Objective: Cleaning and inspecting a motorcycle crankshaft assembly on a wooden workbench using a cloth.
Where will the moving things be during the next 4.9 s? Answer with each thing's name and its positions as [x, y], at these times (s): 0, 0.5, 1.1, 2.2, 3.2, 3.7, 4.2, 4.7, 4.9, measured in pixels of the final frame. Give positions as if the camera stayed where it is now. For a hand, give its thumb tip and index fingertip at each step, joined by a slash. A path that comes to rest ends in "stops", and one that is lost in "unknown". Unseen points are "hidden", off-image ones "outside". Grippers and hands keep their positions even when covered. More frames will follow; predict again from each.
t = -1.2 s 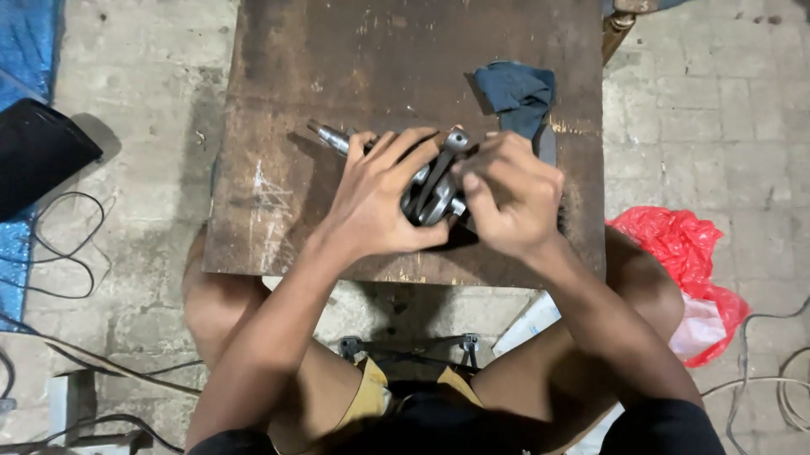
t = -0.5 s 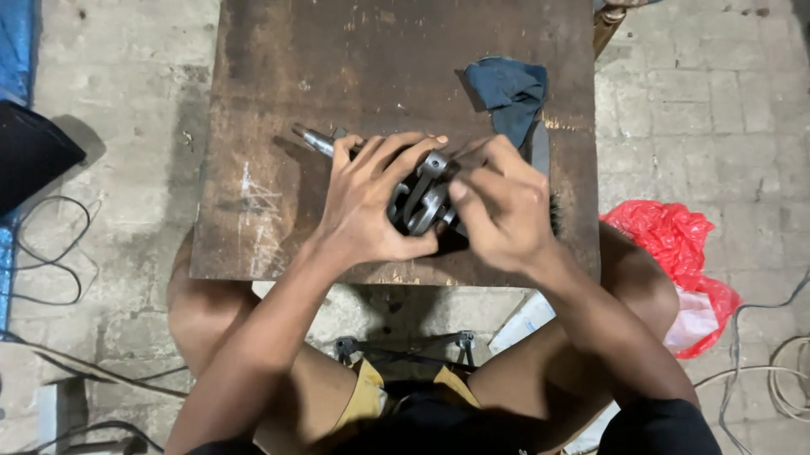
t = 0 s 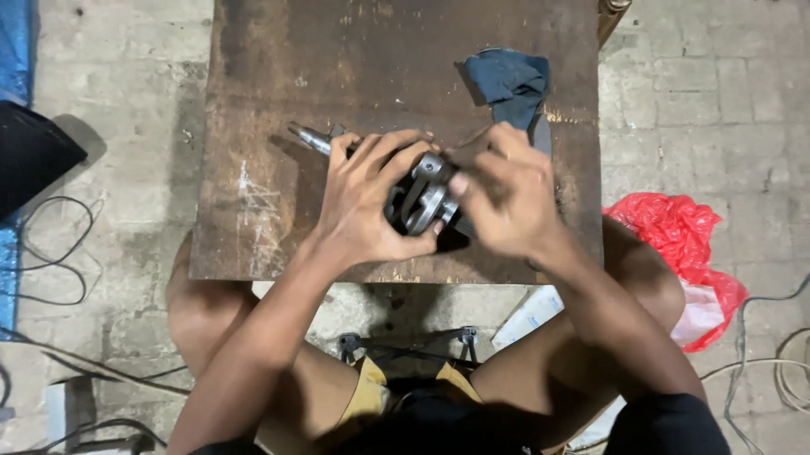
small brown piece of sandpaper: [461, 158] [464, 154] [461, 157] [461, 160] [451, 161] [445, 165] [450, 181] [458, 192] [461, 180]
left hand: [439, 224]/[437, 151] [439, 226]/[439, 151] [437, 232]/[437, 163] [440, 240]/[433, 184] [438, 236]/[431, 180] stops
right hand: [455, 176]/[454, 177] [476, 151]/[485, 198] [476, 148]/[499, 198] [478, 151]/[499, 210] [457, 161]/[468, 196] [459, 167]/[443, 175] [463, 185]/[445, 193] [463, 204]/[444, 212] [470, 188]/[453, 205]

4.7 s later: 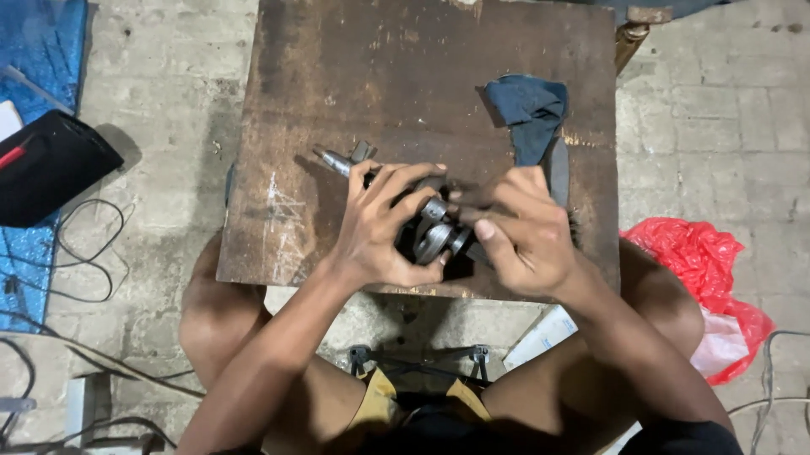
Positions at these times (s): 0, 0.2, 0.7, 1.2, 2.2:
small brown piece of sandpaper: [471, 210] [474, 198] [475, 184] [478, 186] [482, 206]
left hand: [453, 252]/[441, 201] [454, 251]/[444, 197] [455, 248]/[445, 190] [454, 249]/[447, 192] [458, 249]/[450, 179]
right hand: [475, 222]/[457, 229] [483, 207]/[466, 222] [492, 195]/[475, 212] [493, 190]/[488, 217] [498, 212]/[503, 234]

